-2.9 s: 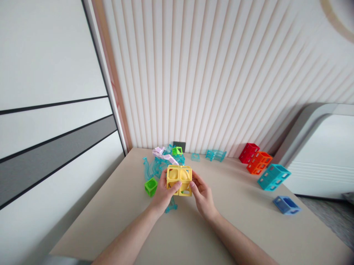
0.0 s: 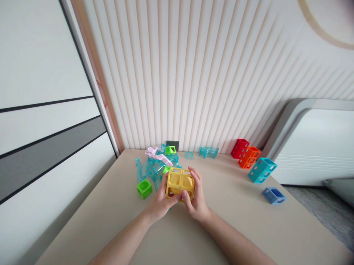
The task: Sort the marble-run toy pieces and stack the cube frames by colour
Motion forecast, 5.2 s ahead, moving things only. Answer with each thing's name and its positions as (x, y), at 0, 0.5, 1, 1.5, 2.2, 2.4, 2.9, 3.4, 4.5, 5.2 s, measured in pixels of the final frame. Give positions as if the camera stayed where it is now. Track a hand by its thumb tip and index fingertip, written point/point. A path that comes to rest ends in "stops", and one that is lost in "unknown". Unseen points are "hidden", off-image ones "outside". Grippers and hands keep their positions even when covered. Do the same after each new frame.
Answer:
yellow cube frame block: (180, 184) (171, 175) (174, 177) (175, 178) (172, 174) (173, 175) (178, 179) (176, 182) (180, 180) (181, 180)
left hand: (181, 194)/(176, 173) (173, 181)/(165, 168) (176, 182)/(169, 168) (177, 183)/(170, 169) (174, 180)/(166, 167) (174, 180)/(166, 167) (179, 188)/(171, 167) (176, 187)/(169, 173) (174, 184)/(176, 172) (172, 181)/(176, 173)
right hand: (185, 191)/(190, 172) (210, 162)/(210, 153) (211, 159)/(219, 152) (208, 161)/(213, 152) (206, 156)/(206, 151) (195, 165)/(191, 160) (188, 180)/(184, 169) (185, 191)/(184, 174) (192, 181)/(184, 174) (192, 180)/(186, 174)

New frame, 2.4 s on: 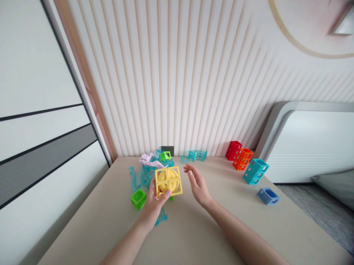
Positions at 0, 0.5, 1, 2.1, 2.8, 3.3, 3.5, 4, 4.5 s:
yellow cube frame block: (168, 182) (173, 186) (171, 190) (175, 187) (176, 187) (172, 187) stops
left hand: (169, 188)/(161, 174) (174, 196)/(165, 174) (171, 195)/(164, 181) (168, 192)/(171, 179) (166, 189)/(171, 180) (175, 195)/(170, 182) (174, 193)/(169, 181) (175, 198)/(164, 175) (175, 199)/(163, 176)
right hand: (190, 171)/(186, 165) (183, 187)/(179, 175) (180, 199)/(179, 181) (187, 188)/(179, 180) (187, 187)/(181, 180) (182, 190)/(179, 184) (182, 189)/(179, 184) (185, 185)/(177, 180) (184, 189)/(175, 181)

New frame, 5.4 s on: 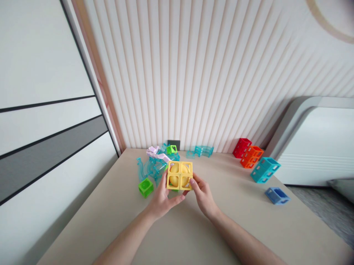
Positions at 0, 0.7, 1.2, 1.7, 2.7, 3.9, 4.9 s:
yellow cube frame block: (180, 176) (177, 177) (180, 174) (204, 159) (227, 149) stops
green cube frame: hidden hidden hidden (175, 182) (175, 182) (174, 184) (184, 188)
left hand: (182, 193)/(172, 167) (177, 184)/(170, 167) (176, 184)/(165, 164) (177, 188)/(177, 172) (179, 190)/(183, 190) (147, 190)/(149, 179) (144, 192)/(154, 185)
right hand: (190, 179)/(182, 171) (186, 184)/(183, 171) (183, 185)/(187, 170) (199, 169)/(212, 155) (220, 152)/(235, 150) (176, 192)/(172, 181) (187, 184)/(179, 181)

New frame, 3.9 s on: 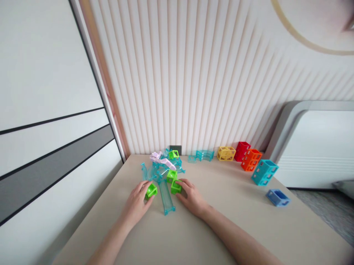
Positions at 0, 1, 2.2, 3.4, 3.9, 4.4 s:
green cube frame: (150, 191) (153, 196) (176, 181) (175, 181) (182, 198) (183, 203)
green cube frame: (176, 187) (186, 191) (189, 185) (196, 181) (194, 183) (193, 188)
left hand: (151, 193)/(153, 182) (148, 195)/(158, 188) (177, 177)/(180, 177) (179, 184)/(177, 177) (187, 192)/(185, 183) (189, 196)/(190, 183)
right hand: (178, 195)/(174, 184) (188, 186)/(181, 184) (191, 181)/(187, 175) (196, 176)/(193, 176) (193, 177)/(191, 176) (189, 180)/(189, 178)

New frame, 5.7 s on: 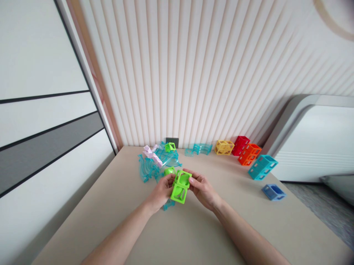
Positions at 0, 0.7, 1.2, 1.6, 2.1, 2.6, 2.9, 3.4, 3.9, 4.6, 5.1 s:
green cube frame: (183, 179) (185, 181) (186, 180) (189, 179) (179, 176) (178, 175) (180, 177) (179, 177) stops
left hand: (185, 187)/(183, 181) (185, 189)/(184, 180) (186, 190)/(182, 171) (184, 193)/(183, 181) (181, 183)/(183, 178) (179, 183)/(178, 179) (179, 183)/(170, 173) (181, 183)/(173, 181) (176, 181)/(171, 181) (174, 180)/(169, 180) (181, 183)/(174, 179)
right hand: (189, 179)/(183, 171) (188, 180)/(182, 171) (190, 176)/(190, 175) (192, 177)/(194, 174) (190, 175)/(187, 170) (184, 183)/(183, 169) (185, 181)/(183, 170) (185, 182)/(179, 167) (183, 183)/(174, 176) (182, 184)/(174, 183) (182, 184)/(175, 182)

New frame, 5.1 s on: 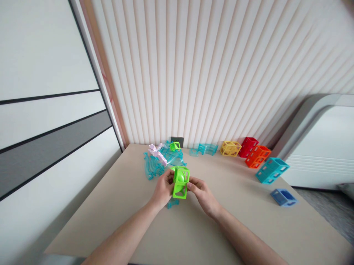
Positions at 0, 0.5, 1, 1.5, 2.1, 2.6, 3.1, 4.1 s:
green cube frame: (180, 191) (180, 190) (180, 190) (185, 187) (194, 187) (194, 189) (195, 188) (198, 181)
green cube frame: (181, 175) (181, 175) (181, 175) (184, 172) (184, 178) (184, 180) (185, 179) (193, 169)
left hand: (185, 182)/(179, 178) (185, 181)/(178, 180) (177, 180)/(177, 174) (177, 179)/(179, 178) (187, 190)/(182, 200) (187, 190)/(185, 201) (185, 189)/(186, 196) (170, 178)/(175, 169)
right hand: (186, 183)/(179, 181) (186, 184)/(179, 182) (186, 184)/(180, 182) (190, 177)/(184, 183) (192, 175)/(185, 176) (193, 176)/(185, 178) (191, 180)/(186, 176) (200, 169)/(195, 168)

